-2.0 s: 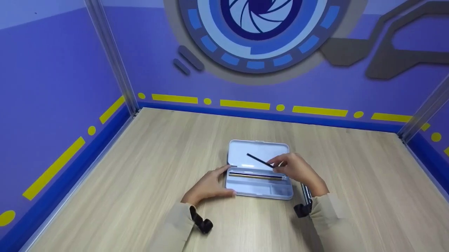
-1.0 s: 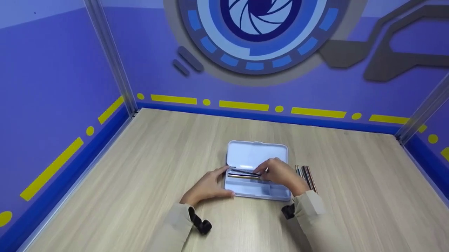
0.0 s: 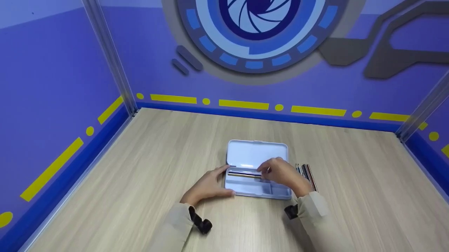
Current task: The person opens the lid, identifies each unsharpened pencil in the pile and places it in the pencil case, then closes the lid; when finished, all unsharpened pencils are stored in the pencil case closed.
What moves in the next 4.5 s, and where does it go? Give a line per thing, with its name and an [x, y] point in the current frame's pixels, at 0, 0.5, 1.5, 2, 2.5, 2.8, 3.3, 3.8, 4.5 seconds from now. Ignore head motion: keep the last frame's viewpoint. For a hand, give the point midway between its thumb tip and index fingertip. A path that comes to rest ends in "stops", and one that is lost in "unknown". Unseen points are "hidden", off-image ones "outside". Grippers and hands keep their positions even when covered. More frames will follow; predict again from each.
red unsharpened pencil: [313, 183] [313, 183] [313, 183] [313, 183] [318, 192] [319, 193] [320, 192] [321, 186] [316, 177]
right hand: [263, 177] [273, 174] [312, 181] [317, 189] [318, 190] [320, 191] [320, 191] [320, 186] [316, 178]

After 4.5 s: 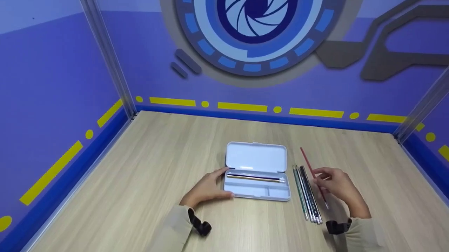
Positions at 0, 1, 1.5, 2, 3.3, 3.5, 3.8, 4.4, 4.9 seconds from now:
red unsharpened pencil: [314, 178] [277, 166] [264, 168] [257, 171] [255, 179] stops
right hand: [315, 180] [283, 172] [269, 173] [262, 175] [261, 180] [264, 179] [274, 178] [300, 178] [312, 185]

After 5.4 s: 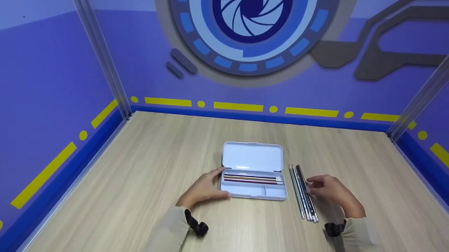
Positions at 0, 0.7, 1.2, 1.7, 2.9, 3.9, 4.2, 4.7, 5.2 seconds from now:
black and silver unsharpened pencil: [308, 193] [308, 193] [313, 191] [315, 191] [295, 167] [262, 163] [256, 166] [253, 172] [253, 175]
right hand: [309, 189] [310, 190] [312, 191] [314, 190] [297, 171] [266, 168] [260, 171] [256, 176] [255, 178]

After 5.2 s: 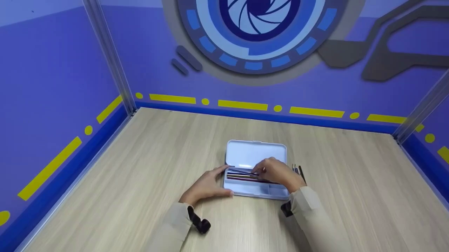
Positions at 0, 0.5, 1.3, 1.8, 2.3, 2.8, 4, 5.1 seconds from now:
dark unsharpened pencil: [308, 194] [308, 194] [308, 194] [308, 194] [309, 194] [312, 192] [307, 174] [263, 163]
right hand: [257, 177] [260, 177] [299, 176] [309, 189] [310, 192] [313, 192] [307, 176] [267, 168]

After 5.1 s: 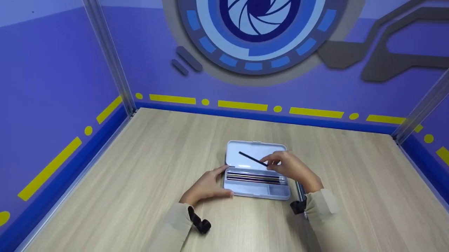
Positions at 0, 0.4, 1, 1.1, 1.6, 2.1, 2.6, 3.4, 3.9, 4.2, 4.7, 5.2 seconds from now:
dark unsharpened pencil: [263, 164] [259, 166] [258, 169] [257, 169] [257, 170] stops
right hand: [267, 168] [262, 170] [260, 172] [259, 172] [260, 172] [259, 173] [259, 173] [260, 174] [271, 168] [282, 162] [283, 151] [274, 147]

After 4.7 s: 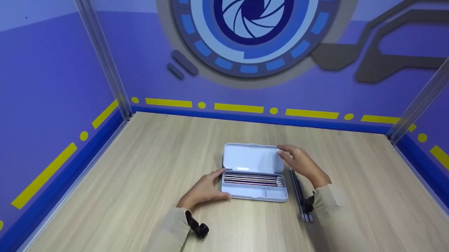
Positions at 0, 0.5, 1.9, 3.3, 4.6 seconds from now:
white pencil case lid: [253, 158] [253, 158] [253, 158] [251, 174] [253, 183]
right hand: [279, 152] [270, 149] [259, 151] [261, 182] [258, 196]

